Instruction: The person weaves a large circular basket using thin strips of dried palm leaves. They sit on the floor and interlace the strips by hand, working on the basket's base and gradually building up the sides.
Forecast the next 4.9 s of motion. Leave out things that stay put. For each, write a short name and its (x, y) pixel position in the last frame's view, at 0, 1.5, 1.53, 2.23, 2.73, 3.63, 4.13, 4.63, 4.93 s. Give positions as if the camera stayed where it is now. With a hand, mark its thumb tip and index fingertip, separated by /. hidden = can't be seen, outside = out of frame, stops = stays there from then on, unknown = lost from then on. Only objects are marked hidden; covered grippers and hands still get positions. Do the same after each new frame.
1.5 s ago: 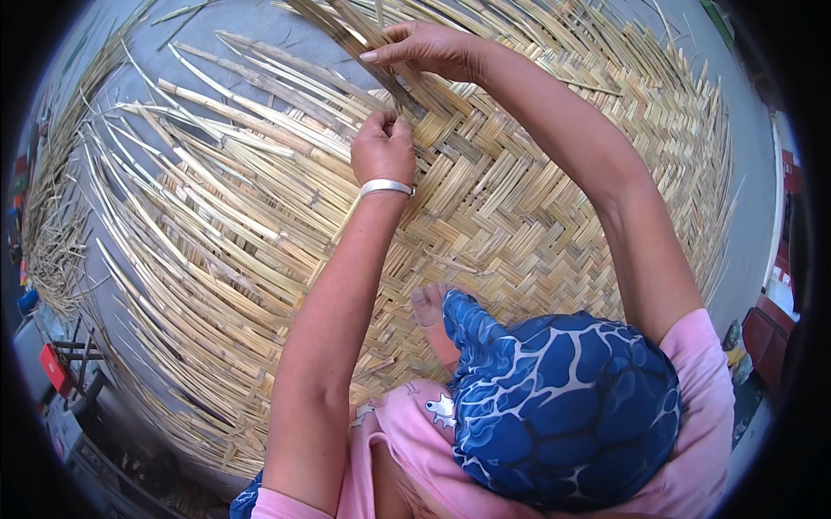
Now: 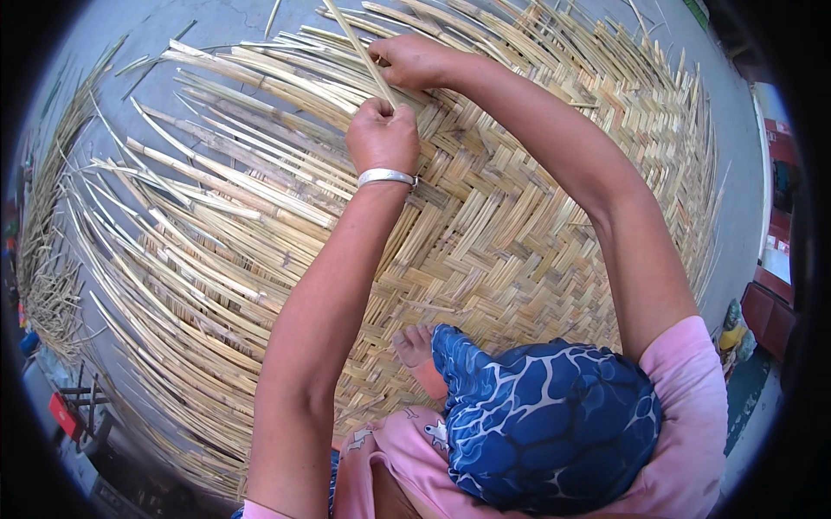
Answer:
pale flat reed strip: (387, 96) (430, 95) (440, 80) (442, 52) (443, 72) (452, 88) (452, 88) (452, 88) hidden
left hand: (400, 110)/(393, 118) (407, 119)/(409, 110) (410, 113)/(414, 103) (449, 61)/(438, 66) (431, 56)/(424, 62) (449, 117)/(452, 92) (354, 325)/(359, 307) (305, 437)/(284, 418) (311, 433)/(294, 422)
right hand: (380, 75)/(374, 61) (466, 41)/(466, 33) (474, 33)/(475, 24) outside (401, 1)/(410, 22) (413, 28)/(419, 23) (429, 131)/(434, 92) (391, 254)/(381, 224) (381, 373)/(349, 365)

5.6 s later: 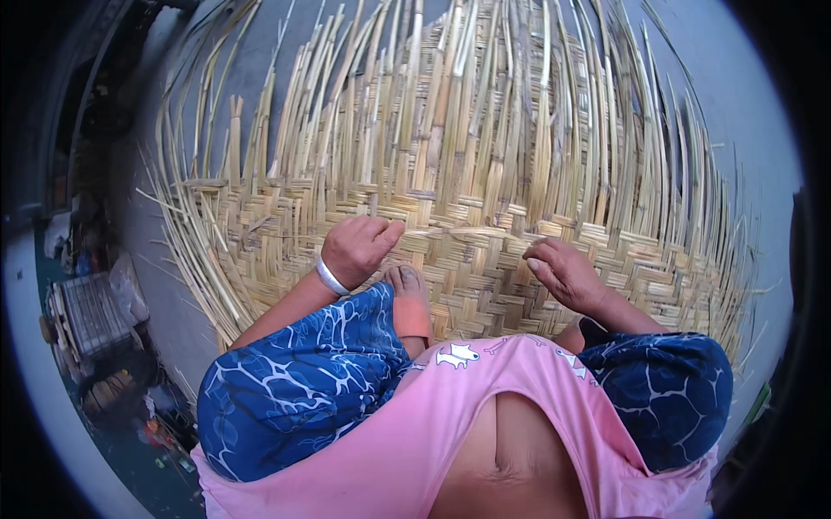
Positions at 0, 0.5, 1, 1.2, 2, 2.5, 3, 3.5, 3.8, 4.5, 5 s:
thin brown reed stick: (415, 234) (354, 248) (499, 278) stops
long golden reed strip: (195, 253) (195, 253) (195, 253) (202, 351) (215, 359) (155, 264) (530, 54) outside outside (548, 179) (605, 203)
left hand: (389, 241)/(401, 227) (303, 295)/(290, 275) (274, 344)/(272, 350) (280, 339)/(280, 343) (271, 330)/(278, 333) (102, 280)/(111, 264) outside (153, 30)/(162, 21) unknown
right hand: (533, 268)/(536, 256) (585, 297)/(582, 288) (531, 194)/(529, 184) (516, 221)/(510, 211) (514, 213)/(506, 200) (480, 241)/(471, 219) (319, 163)/(337, 175) (760, 166)/(753, 171) (780, 271)/(777, 273) (670, 190)/(669, 188) (639, 245)/(631, 229)

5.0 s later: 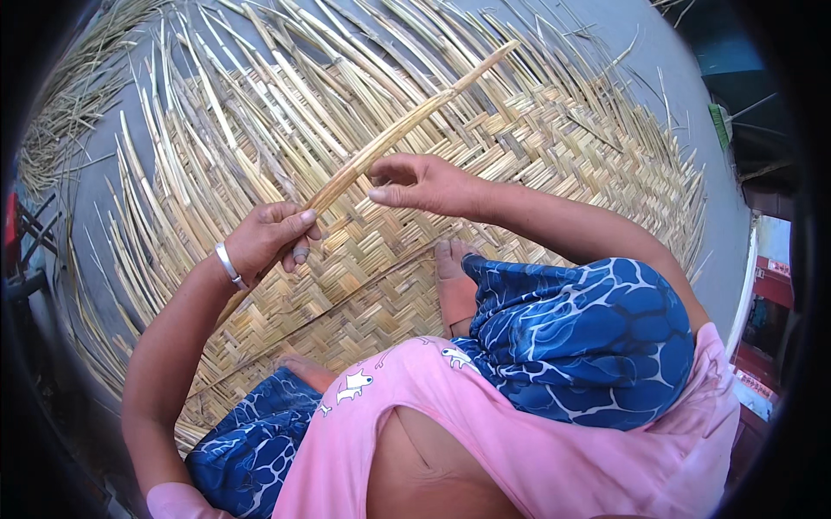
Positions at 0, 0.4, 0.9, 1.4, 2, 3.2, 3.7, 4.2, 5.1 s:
long golden reed strip: (325, 197) (344, 199) (320, 198) (243, 187) (262, 184) (293, 204) (302, 186) (296, 155) (366, 173)
left hand: (312, 212)/(312, 237) (302, 238)/(301, 261) (278, 237)/(275, 256) (255, 191)/(258, 191) (268, 176)/(275, 182) (293, 160)/(321, 160) (320, 168)/(333, 153) (290, 176)/(295, 176) (292, 232)/(290, 249)
right hand: (373, 198)/(376, 179) (445, 108)/(440, 108) (449, 95)/(447, 93) (425, 93)/(417, 109) (355, 127)/(349, 119) (322, 124)/(336, 130) (289, 111)/(286, 115) (356, 83)/(360, 87) (458, 114)/(440, 124)

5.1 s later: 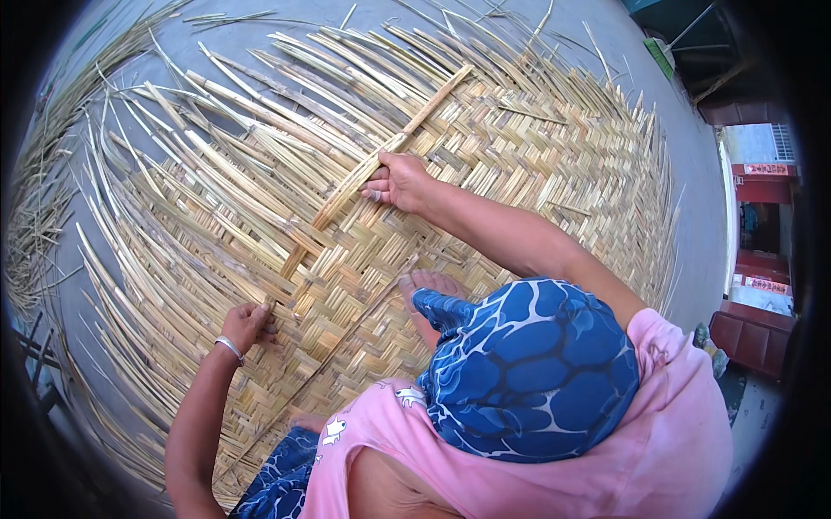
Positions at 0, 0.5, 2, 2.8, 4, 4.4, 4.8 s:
long golden reed strip: (312, 234) (297, 264) (324, 231) (341, 199) (374, 132) (365, 147) (373, 134)
left hand: (266, 303)/(270, 317) (275, 301)/(273, 320) (328, 209)/(332, 222) (333, 213)/(330, 213) (381, 134)/(373, 148) (369, 137)/(365, 149) (378, 136)/(372, 140)
right hand: (380, 148)/(367, 162) (352, 173)/(349, 173) (286, 127)/(281, 115) (377, 109)/(369, 106) (367, 89)/(366, 82) (342, 114)/(346, 103) (354, 92)/(349, 91)

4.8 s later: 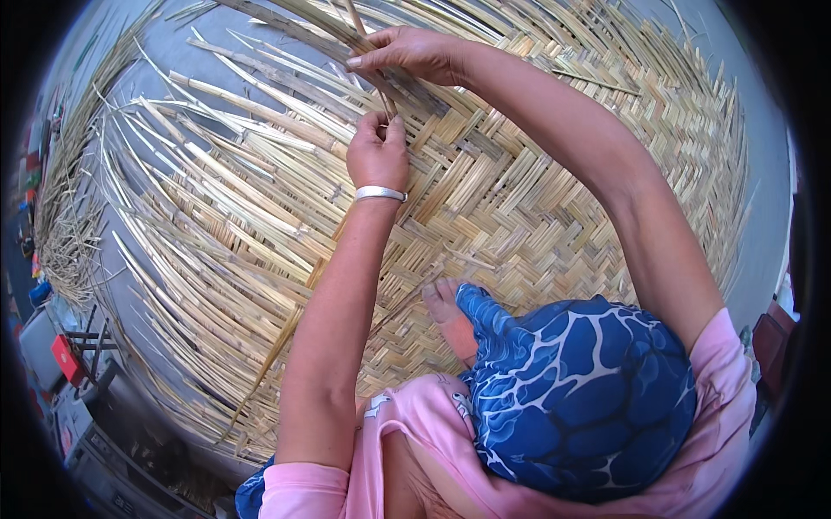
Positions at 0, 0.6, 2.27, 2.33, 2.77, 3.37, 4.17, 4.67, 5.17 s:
long golden reed strip: (390, 114) (414, 137) (434, 64) (432, 62) (433, 62) (419, 69) (444, 64) stops
left hand: (395, 117)/(389, 121) (393, 128)/(390, 123) (445, 64)/(435, 78) (443, 64)/(434, 78) (442, 64)/(435, 78) (433, 68)/(424, 71) (447, 67)/(441, 68) stops
right hand: (350, 73)/(349, 68) (459, 60)/(456, 54) (448, 28)/(450, 23) (449, 28)/(450, 23) (440, 23)/(418, 17) (405, 26)/(409, 22) (458, 2)/outside (437, 14)/(440, 7) outside

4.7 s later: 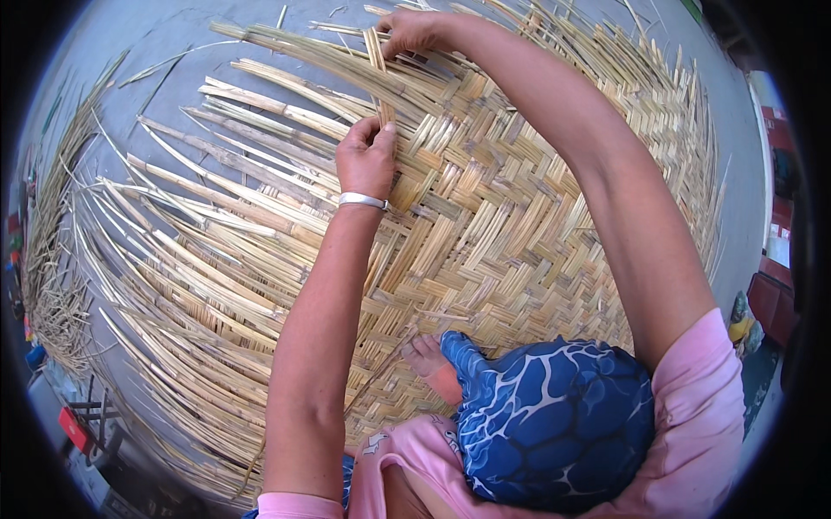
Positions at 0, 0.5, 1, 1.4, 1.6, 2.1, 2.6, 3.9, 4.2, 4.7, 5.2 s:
long golden reed strip: (387, 119) (388, 117) (409, 139) (406, 133) (353, 228) (353, 228) (353, 228) (353, 228) (280, 399) (260, 409) (257, 436)
left hand: (392, 124)/(391, 124) (390, 120)/(389, 121) (411, 128)/(408, 131) (400, 131)/(394, 122) (425, 157)/(406, 133) (430, 169)/(414, 140) (425, 165)/(413, 137) (333, 278)/(335, 255) (247, 434)/(241, 427) (247, 442)/(253, 435) (252, 445)/(254, 440)
right hand: (381, 63)/(383, 53) (396, 30)/(398, 29) (398, 32)/(394, 30) (407, 65)/(394, 41) (417, 74)/(404, 45) (417, 69)/(411, 54) (404, 68)/(397, 58) (419, 130)/(414, 93) (439, 126)/(436, 93) (262, 299)/(229, 289) (271, 412)/(257, 415)

